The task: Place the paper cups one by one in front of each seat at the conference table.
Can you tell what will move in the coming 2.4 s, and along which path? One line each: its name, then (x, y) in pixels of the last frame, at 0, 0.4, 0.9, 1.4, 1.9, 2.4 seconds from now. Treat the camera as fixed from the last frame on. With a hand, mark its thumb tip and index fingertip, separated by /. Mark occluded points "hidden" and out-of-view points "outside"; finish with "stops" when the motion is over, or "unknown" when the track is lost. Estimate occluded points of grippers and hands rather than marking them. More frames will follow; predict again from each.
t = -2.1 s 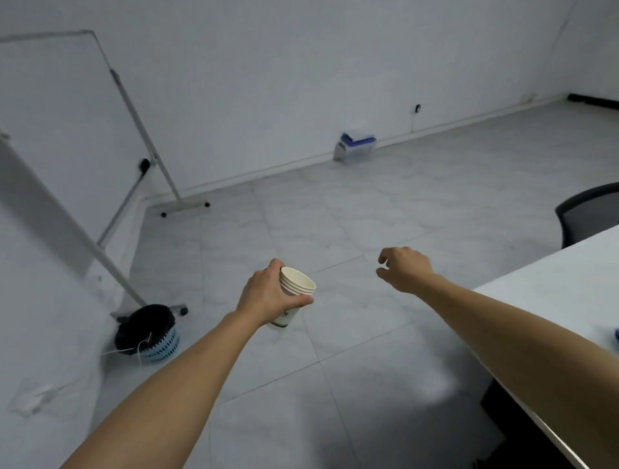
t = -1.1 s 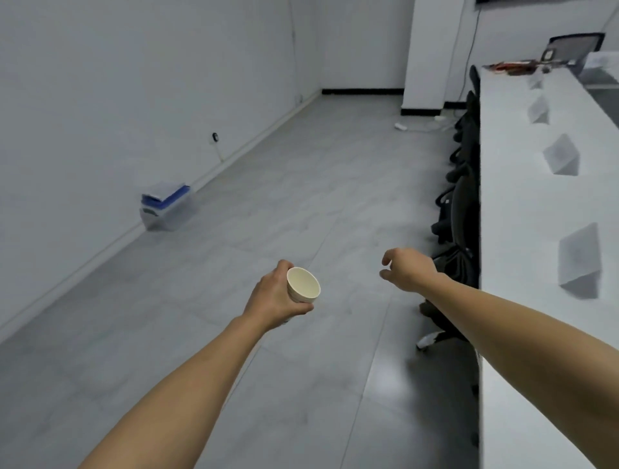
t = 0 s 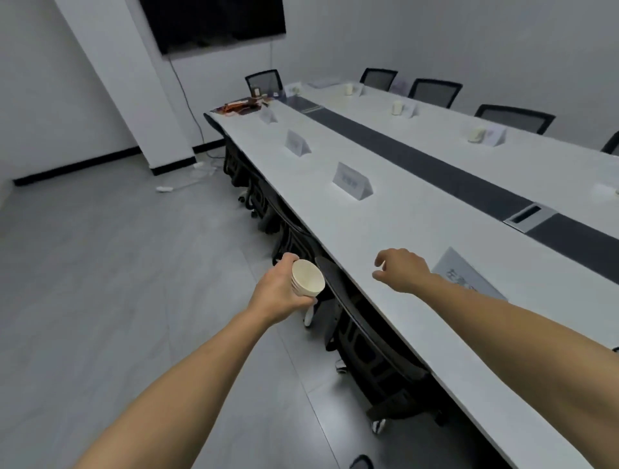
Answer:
stack of white paper cups: (306, 279) (346, 215) (405, 188) (452, 187) (455, 197) (439, 221)
white paper cup: hidden hidden hidden hidden (473, 201) (494, 254)
left hand: (316, 302)/(301, 265) (352, 231)/(346, 203) (399, 201)/(408, 179) (445, 201)/(461, 176) (452, 209)/(467, 188) (435, 230)/(443, 214)
right hand: (374, 271)/(375, 262) (400, 224)/(402, 220) (449, 207)/(457, 207) (465, 193)/(470, 197) (486, 203)/(486, 202) (511, 260)/(513, 259)

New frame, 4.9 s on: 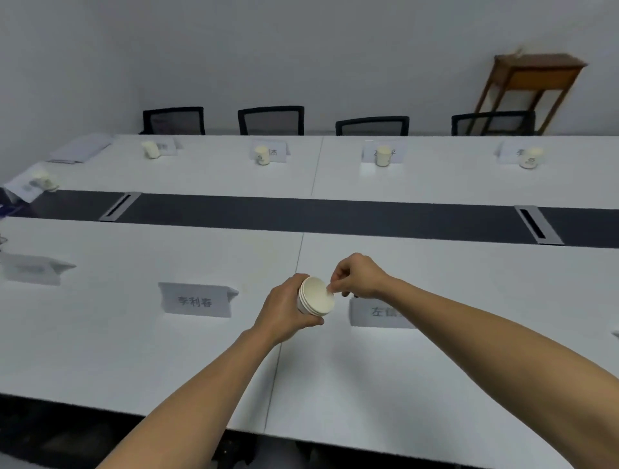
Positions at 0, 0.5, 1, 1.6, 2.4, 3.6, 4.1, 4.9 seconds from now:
stack of white paper cups: (314, 298) (347, 276) (341, 286) (334, 296) (180, 321) (39, 275) (54, 262) (120, 272)
white paper cup: hidden hidden (382, 259) (383, 281) stops
white paper cup: hidden hidden hidden hidden hidden hidden (36, 257) (189, 260)
left hand: (326, 321)/(313, 281) (351, 299)/(349, 262) (348, 303)/(342, 278) (340, 312)/(333, 288) (192, 345)/(181, 306) (44, 295)/(43, 264) (55, 280)/(66, 249) (119, 285)/(128, 260)
right hand: (328, 289)/(335, 287) (363, 274)/(365, 273) (399, 250)/(400, 251) (396, 273)/(400, 274) (240, 283)/(244, 281) (62, 270)/(70, 270) (85, 259)/(93, 261) (214, 262)/(221, 264)

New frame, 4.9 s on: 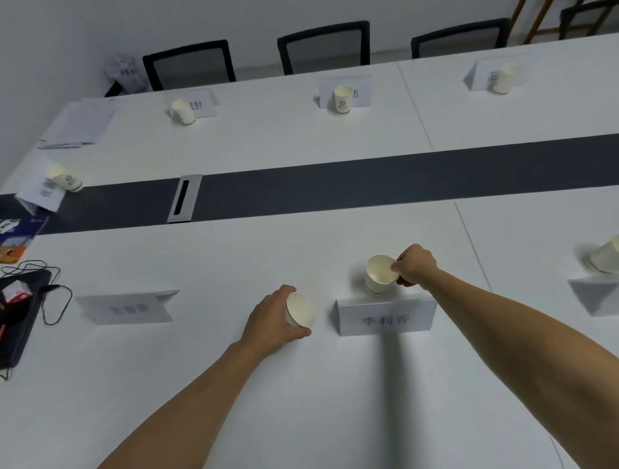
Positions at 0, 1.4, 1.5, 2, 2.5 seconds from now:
stack of white paper cups: (298, 310) outside outside outside (73, 268)
white paper cup: (380, 274) (263, 373) (263, 373) hidden hidden
left hand: (312, 331)/(295, 290) outside outside outside (33, 345)/(39, 325)
right hand: (395, 267)/(399, 267) (43, 401)/(66, 390) (14, 398)/(41, 384) outside/(6, 350) (86, 265)/(90, 267)

